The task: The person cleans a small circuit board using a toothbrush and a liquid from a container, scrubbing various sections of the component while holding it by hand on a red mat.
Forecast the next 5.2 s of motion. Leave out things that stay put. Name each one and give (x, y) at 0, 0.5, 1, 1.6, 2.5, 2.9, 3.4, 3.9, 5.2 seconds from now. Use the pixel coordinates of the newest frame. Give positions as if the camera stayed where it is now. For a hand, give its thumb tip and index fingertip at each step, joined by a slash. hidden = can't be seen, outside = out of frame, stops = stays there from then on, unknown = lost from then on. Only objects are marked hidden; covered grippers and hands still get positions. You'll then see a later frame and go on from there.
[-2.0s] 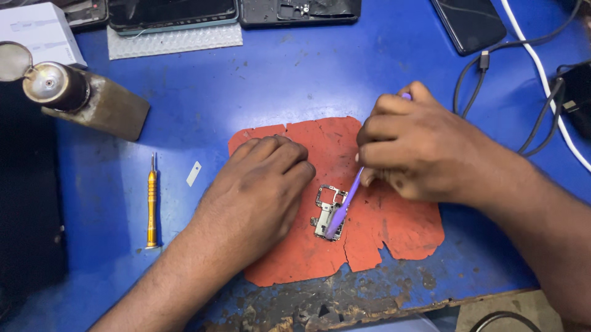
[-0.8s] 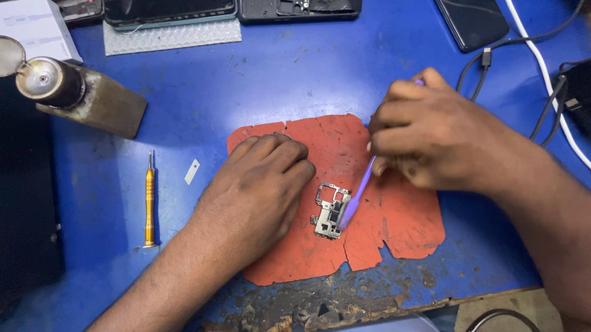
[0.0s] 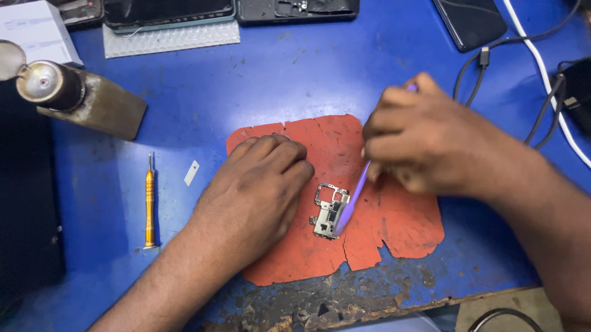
purple toothbrush: (368, 167) (360, 167) (369, 152) (364, 170) (363, 177) (373, 158) (366, 171) (366, 163) (364, 166)
right hand: (393, 167)/(385, 166) (384, 167)/(381, 168) (388, 152)/(383, 150) (389, 169)/(384, 170) (390, 179)/(373, 173) (388, 162)/(384, 155) (390, 167)/(387, 168) stops

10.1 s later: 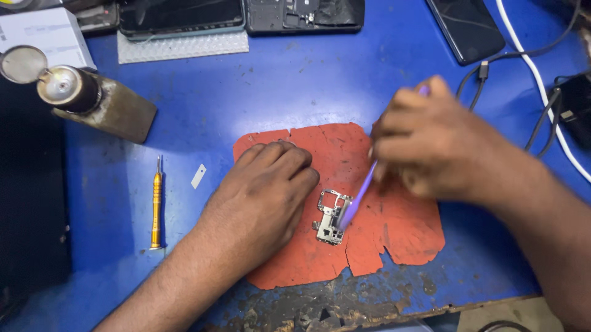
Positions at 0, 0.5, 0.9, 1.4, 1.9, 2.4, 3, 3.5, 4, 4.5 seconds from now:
purple toothbrush: (374, 165) (381, 155) (372, 171) (381, 156) (365, 181) (366, 170) (368, 177) (380, 159) (368, 167) (364, 176)
right hand: (395, 172)/(389, 176) (394, 153)/(390, 153) (400, 174)/(387, 174) (399, 153)/(390, 152) (396, 182)/(376, 176) (386, 171)/(386, 174) (393, 180)/(382, 183) (392, 162)/(391, 158) (396, 171)/(390, 172) (387, 177)/(379, 177)

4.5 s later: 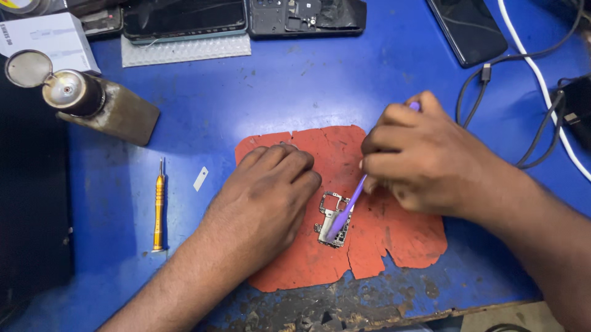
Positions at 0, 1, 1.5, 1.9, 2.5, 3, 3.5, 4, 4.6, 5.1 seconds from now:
purple toothbrush: (365, 178) (374, 161) (365, 185) (376, 167) (382, 158) (372, 164) (362, 183) (381, 154) (381, 158) (369, 178)
right hand: (388, 179)/(380, 180) (389, 164)/(389, 163) (392, 187)/(378, 182) (391, 172)/(386, 171) (394, 156)/(390, 157) (398, 168)/(390, 166) (389, 183)/(375, 178) (394, 153)/(388, 153) (396, 161)/(393, 161) (396, 178)/(386, 175)

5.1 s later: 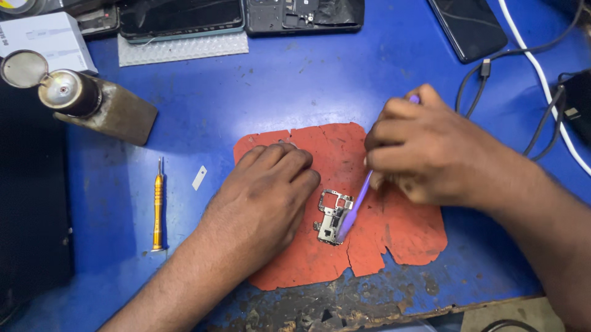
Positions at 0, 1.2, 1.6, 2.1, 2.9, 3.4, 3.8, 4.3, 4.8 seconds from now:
purple toothbrush: (368, 176) (365, 177) (377, 162) (370, 176) (369, 165) (377, 149) (373, 159) (373, 167) (367, 185)
right hand: (396, 176)/(385, 173) (391, 178)/(382, 181) (394, 158)/(383, 160) (397, 177)/(386, 177) (392, 164)/(388, 168) (390, 148)/(384, 148) (399, 160)/(386, 158) (396, 169)/(383, 167) (395, 184)/(378, 179)

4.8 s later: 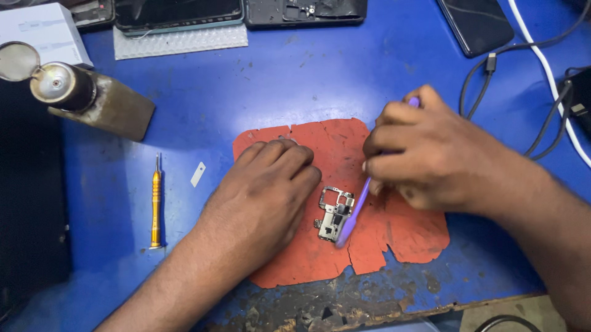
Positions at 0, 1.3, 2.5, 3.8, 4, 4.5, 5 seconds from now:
purple toothbrush: (368, 181) (374, 160) (378, 161) (377, 150) (371, 164) (364, 183) (373, 169)
right hand: (397, 180)/(380, 175) (393, 162)/(388, 160) (397, 163)/(387, 159) (398, 150)/(388, 148) (392, 164)/(388, 164) (393, 184)/(375, 180) (391, 169)/(389, 170)

